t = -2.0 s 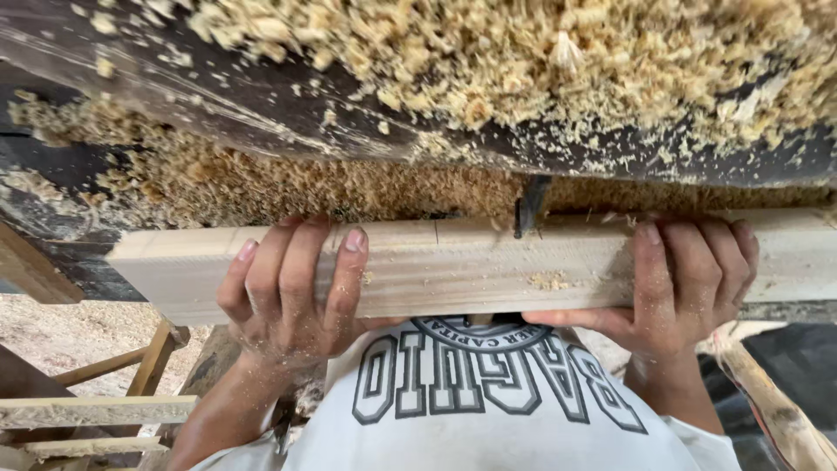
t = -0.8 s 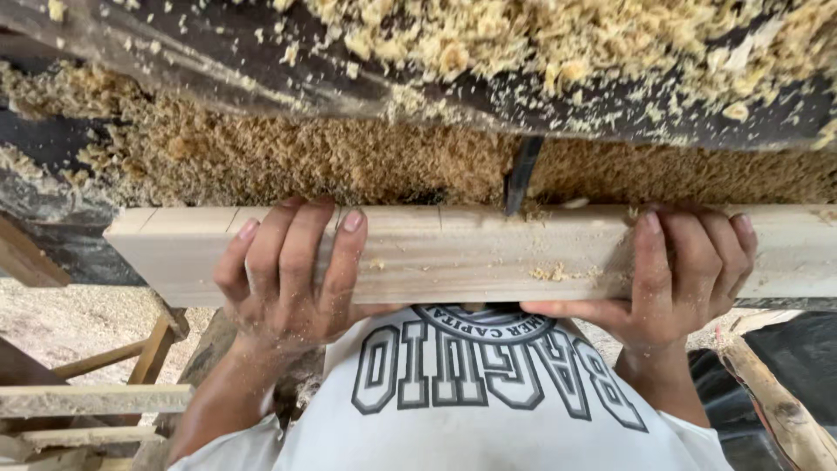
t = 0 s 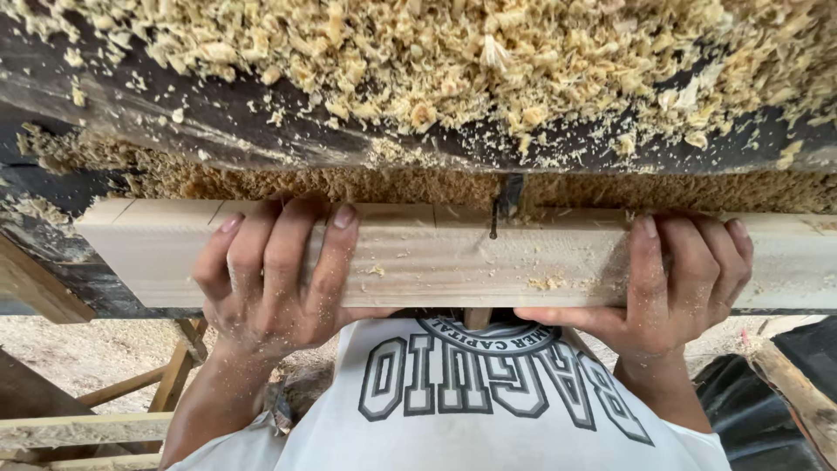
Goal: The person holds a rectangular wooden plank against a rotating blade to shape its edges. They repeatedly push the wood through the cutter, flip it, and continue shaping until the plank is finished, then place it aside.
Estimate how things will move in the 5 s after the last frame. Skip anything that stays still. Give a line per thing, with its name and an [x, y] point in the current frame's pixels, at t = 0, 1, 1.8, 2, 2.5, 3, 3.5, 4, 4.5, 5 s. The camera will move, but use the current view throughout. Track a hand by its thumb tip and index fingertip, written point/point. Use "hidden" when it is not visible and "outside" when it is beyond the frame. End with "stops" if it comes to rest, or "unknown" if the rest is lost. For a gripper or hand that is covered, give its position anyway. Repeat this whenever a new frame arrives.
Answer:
pale rectangular wooden plank: [471, 259] [487, 275] [485, 265] [481, 258] [510, 270] [498, 277] [496, 269] [504, 254] [506, 275] [507, 274]
left hand: [398, 303]/[343, 211] [418, 322]/[368, 240] [418, 305]/[365, 225] [421, 305]/[363, 212] [447, 305]/[368, 236] [428, 323]/[383, 239] [430, 313]/[383, 229] [437, 300]/[376, 216] [437, 320]/[391, 240] [444, 320]/[401, 236]
right hand: [520, 316]/[635, 224] [543, 321]/[643, 233] [540, 315]/[649, 216] [539, 314]/[651, 214] [564, 297]/[660, 192] [549, 323]/[654, 232] [548, 318]/[660, 225] [571, 295]/[678, 189] [564, 316]/[665, 234] [565, 324]/[672, 230]

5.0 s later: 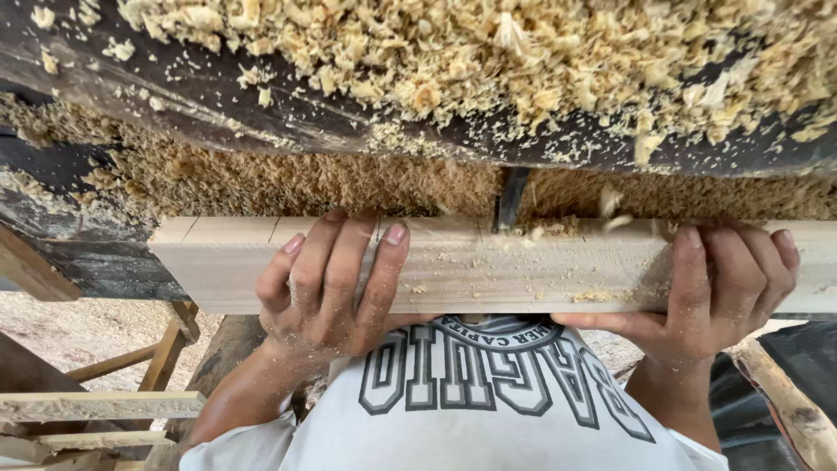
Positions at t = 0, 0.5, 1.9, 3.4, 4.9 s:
pale rectangular wooden plank: [505, 267] [497, 257] [515, 269] [539, 253] [460, 251]
left hand: [439, 311]/[398, 224] [403, 256]/[390, 200] [452, 317]/[418, 232] [460, 287]/[399, 197] [379, 292]/[323, 192]
right hand: [560, 319]/[675, 228] [547, 312]/[672, 226] [590, 320]/[701, 223] [590, 282]/[702, 184] [511, 310]/[612, 209]

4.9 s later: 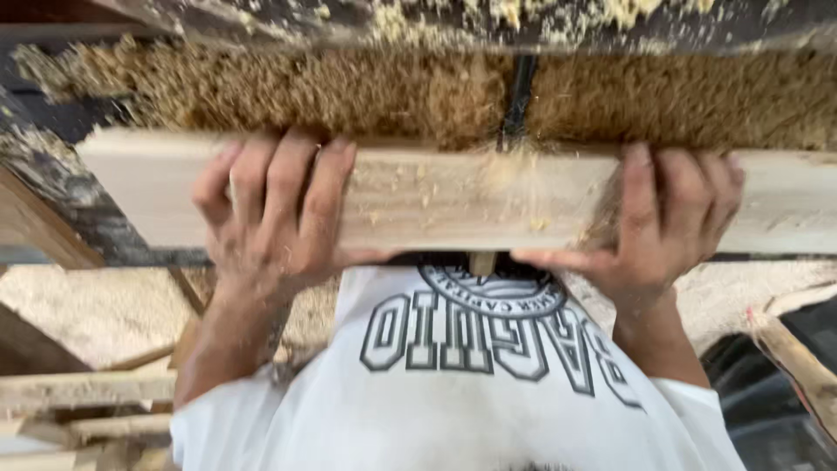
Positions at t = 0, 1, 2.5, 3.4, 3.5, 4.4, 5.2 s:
pale rectangular wooden plank: [471, 201] [525, 187] [545, 157] [565, 218] [571, 214] [574, 185] [595, 160]
left hand: [392, 249]/[332, 148] [443, 239]/[398, 121] [393, 211]/[308, 100] [355, 229]/[303, 176] [352, 226]/[313, 175] [336, 184]/[306, 159] [326, 140]/[292, 117]
right hand: [525, 261]/[623, 149] [567, 242]/[692, 144] [507, 212]/[625, 83] [516, 266]/[610, 161] [516, 270]/[612, 169] [499, 263]/[607, 152] [510, 229]/[623, 107]

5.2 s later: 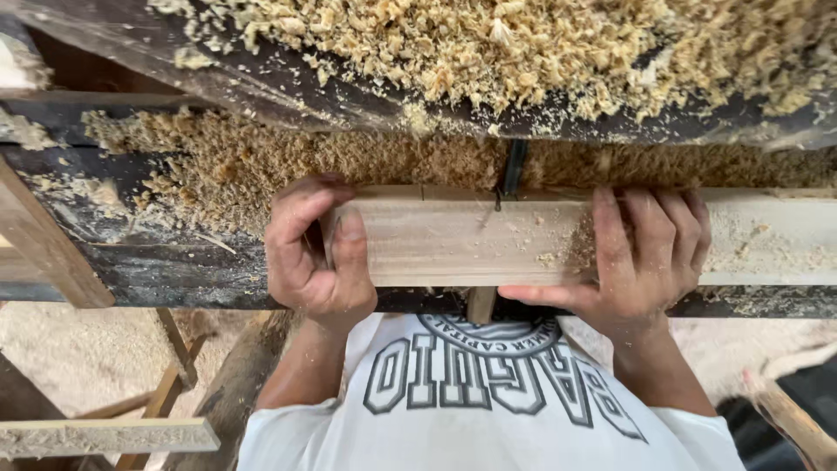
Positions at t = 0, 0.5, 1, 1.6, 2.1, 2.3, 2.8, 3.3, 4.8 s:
pale rectangular wooden plank: [575, 239] [580, 272] [574, 256] [572, 250] [575, 231] [580, 261] [575, 258] [573, 247] [589, 253]
left hand: [348, 216]/[322, 197] [366, 252]/[347, 240] [373, 255]/[346, 241] [369, 237]/[334, 223] [366, 241]/[336, 220] [379, 254]/[357, 233] [391, 251]/[371, 237] [388, 242]/[368, 230] [401, 247]/[381, 238]
right hand: [504, 293]/[598, 194] [518, 312]/[598, 219] [514, 322]/[602, 230] [505, 316]/[605, 219] [538, 290]/[612, 181] [529, 314]/[613, 217] [521, 322]/[609, 228] [518, 317]/[610, 215] [530, 320]/[622, 223]

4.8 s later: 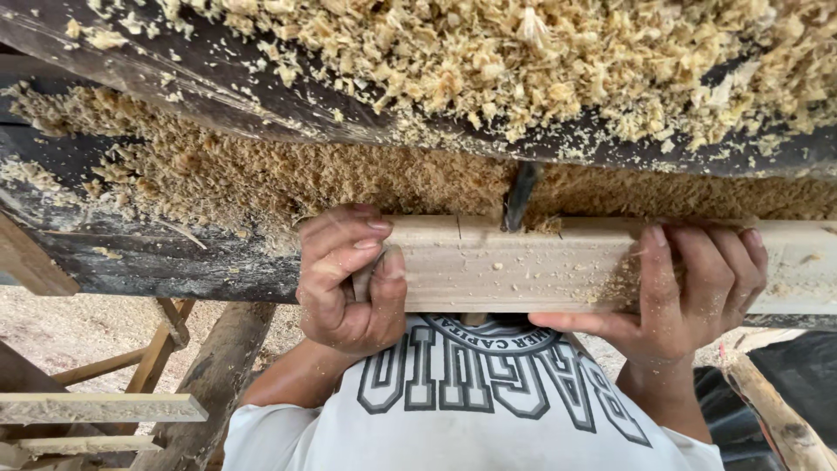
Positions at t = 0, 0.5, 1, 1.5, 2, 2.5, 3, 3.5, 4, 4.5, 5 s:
pale rectangular wooden plank: [599, 266] [599, 258] [611, 266] [602, 273] [602, 262] [600, 259] [613, 279] [613, 268] [620, 263] [633, 247] [623, 277]
left hand: [391, 249]/[369, 242] [385, 224]/[364, 215] [406, 245]/[391, 232] [412, 258]/[399, 250] [410, 252]/[395, 248] [406, 227]/[387, 210] [424, 264]/[409, 257] [424, 257]/[412, 254] [431, 231]/[411, 226] [437, 239]/[423, 232] [452, 260]/[439, 255]
right hand: [526, 322]/[637, 230] [528, 314]/[648, 222] [553, 309]/[668, 197] [543, 327]/[653, 239] [549, 322]/[660, 226] [550, 306]/[676, 208] [555, 326]/[666, 239] [560, 323]/[672, 234] [554, 311]/[683, 216] [585, 290]/[702, 195] [572, 321]/[688, 239]

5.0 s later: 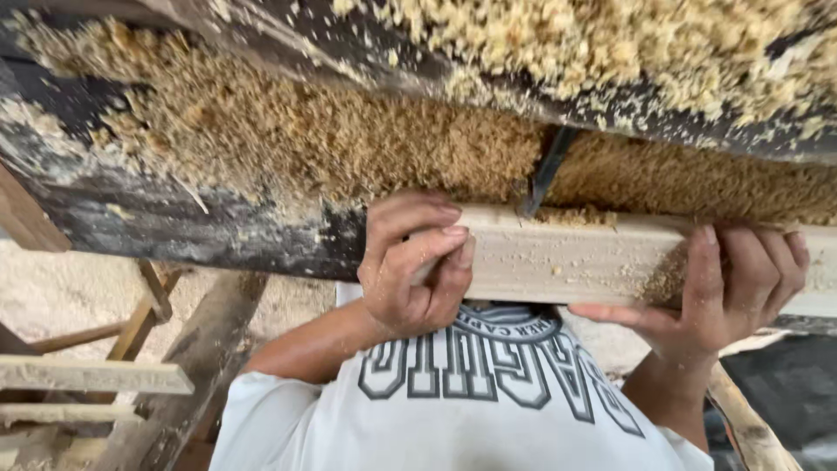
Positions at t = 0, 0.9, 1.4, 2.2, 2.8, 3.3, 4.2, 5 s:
pale rectangular wooden plank: [633, 262] [638, 245] [645, 271] [629, 267] [620, 249] [591, 240] [603, 229] [671, 233]
left hand: [467, 236]/[458, 228] [461, 233]/[462, 223] [458, 212]/[452, 190] [447, 218]/[440, 196] [419, 181]/[410, 153] [392, 150]/[379, 119] [356, 119]/[340, 90] [491, 268]/[499, 147]
right hand: [573, 307]/[694, 231] [585, 304]/[706, 214] [573, 295]/[693, 210] [550, 295]/[673, 224] [529, 288]/[657, 205] [503, 272]/[608, 187] [494, 258]/[616, 171] [568, 264]/[703, 176]

